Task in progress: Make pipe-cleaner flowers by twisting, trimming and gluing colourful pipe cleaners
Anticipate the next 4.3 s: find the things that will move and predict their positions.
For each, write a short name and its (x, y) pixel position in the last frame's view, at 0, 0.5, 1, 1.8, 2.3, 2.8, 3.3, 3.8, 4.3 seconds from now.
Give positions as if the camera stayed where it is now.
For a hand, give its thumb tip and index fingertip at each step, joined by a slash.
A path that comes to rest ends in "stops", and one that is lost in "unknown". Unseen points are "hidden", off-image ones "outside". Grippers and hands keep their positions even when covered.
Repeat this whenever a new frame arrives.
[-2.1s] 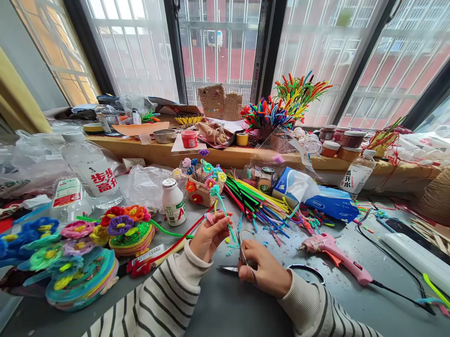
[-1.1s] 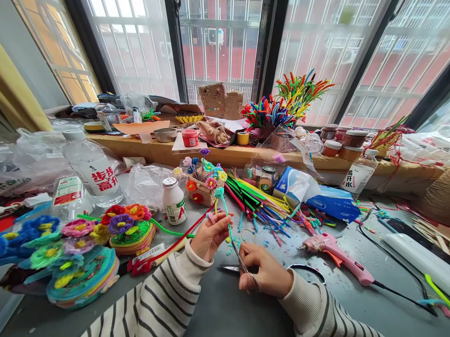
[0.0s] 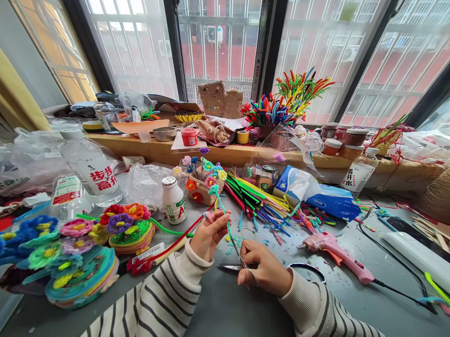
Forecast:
right hand: (239, 281)/(247, 284) (239, 274)/(250, 280) (241, 277)/(247, 280) (239, 282)/(254, 278) (235, 281)/(256, 277) (235, 278)/(255, 279) (242, 276)/(248, 284) (242, 278)/(247, 285) (241, 276)/(248, 288)

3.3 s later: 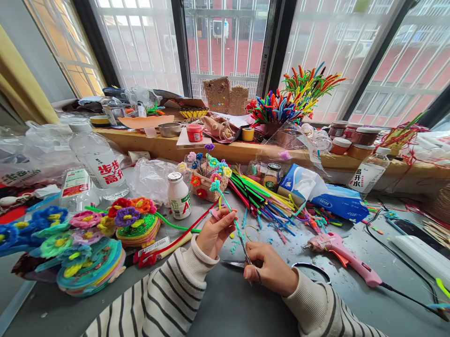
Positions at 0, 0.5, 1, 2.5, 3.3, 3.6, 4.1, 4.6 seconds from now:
right hand: (247, 273)/(252, 281) (248, 275)/(251, 282) (247, 273)/(252, 285) (239, 276)/(260, 273) (245, 277)/(255, 281) (244, 279)/(252, 281) (245, 274)/(251, 281) (241, 271)/(259, 278)

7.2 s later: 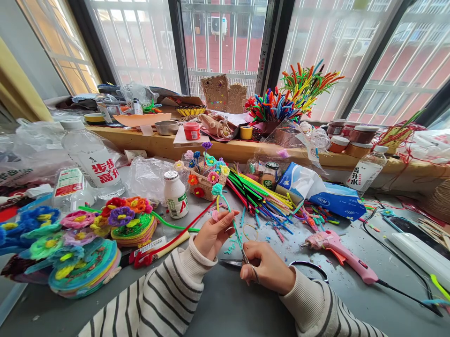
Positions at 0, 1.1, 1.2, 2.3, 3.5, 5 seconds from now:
teal pipe-cleaner flower: (228, 208) (244, 203) (245, 203) (246, 203) (251, 205) (248, 203)
small metal scissors: (244, 255) (251, 246) (250, 246) (251, 245) (251, 247) (251, 242)
short pink and blue pipe-cleaner pieces: (214, 215) (231, 226) (231, 226) (232, 226) (232, 227) (228, 226)
left hand: (233, 215)/(236, 213) (249, 233)/(244, 243) (249, 232)/(244, 243) (250, 235)/(242, 247) (248, 235)/(239, 248) (246, 233)/(240, 248)
right hand: (244, 273)/(249, 281) (242, 253)/(254, 266) (245, 253)/(252, 269) (251, 252)/(251, 275) (252, 253)/(247, 274) (247, 251)/(253, 271)

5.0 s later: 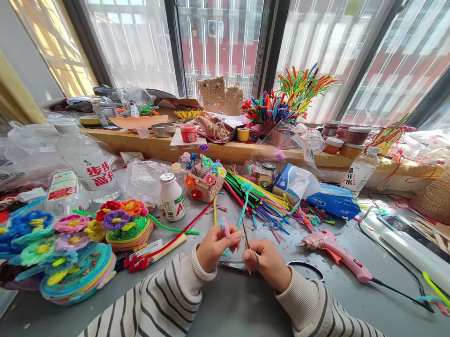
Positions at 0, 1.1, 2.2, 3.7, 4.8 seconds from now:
teal pipe-cleaner flower: (245, 205) (250, 212) (250, 209) (255, 210) (224, 209)
small metal scissors: (247, 243) (248, 243) (246, 238) (262, 229) (242, 245)
short pink and blue pipe-cleaner pieces: (225, 227) (230, 232) (229, 231) (233, 233) (209, 215)
left hand: (242, 234)/(236, 250) (248, 240)/(237, 253) (243, 239)/(235, 252) (249, 241)/(245, 259) (229, 216)/(229, 217)
right hand: (243, 252)/(250, 273) (248, 249)/(243, 272) (245, 243)/(241, 268) (249, 232)/(253, 245) (243, 258)/(237, 267)

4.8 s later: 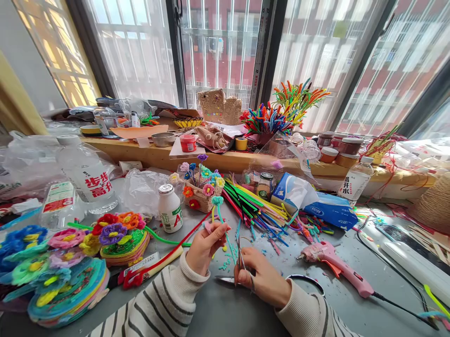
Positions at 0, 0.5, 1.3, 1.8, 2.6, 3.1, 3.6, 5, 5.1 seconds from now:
small metal scissors: (241, 259) (237, 274) (237, 273) (237, 273) (249, 251) (247, 251) (237, 270) stops
right hand: (242, 274)/(236, 284) (238, 300)/(239, 303) unknown

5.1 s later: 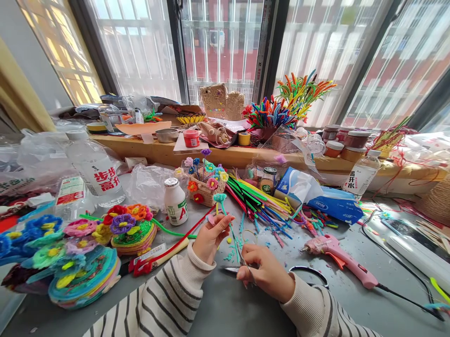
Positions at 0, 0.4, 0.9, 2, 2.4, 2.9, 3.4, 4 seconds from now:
small metal scissors: (243, 259) (242, 262) (242, 262) (246, 254) (254, 245) (240, 261) (241, 258) (243, 262)
right hand: (238, 273)/(247, 287) (241, 277)/(242, 292) (236, 277)/(246, 291) (235, 261)/(253, 278) (240, 253)/(239, 261) (241, 278)/(241, 284) (231, 272)/(253, 284) (237, 279)/(251, 281)

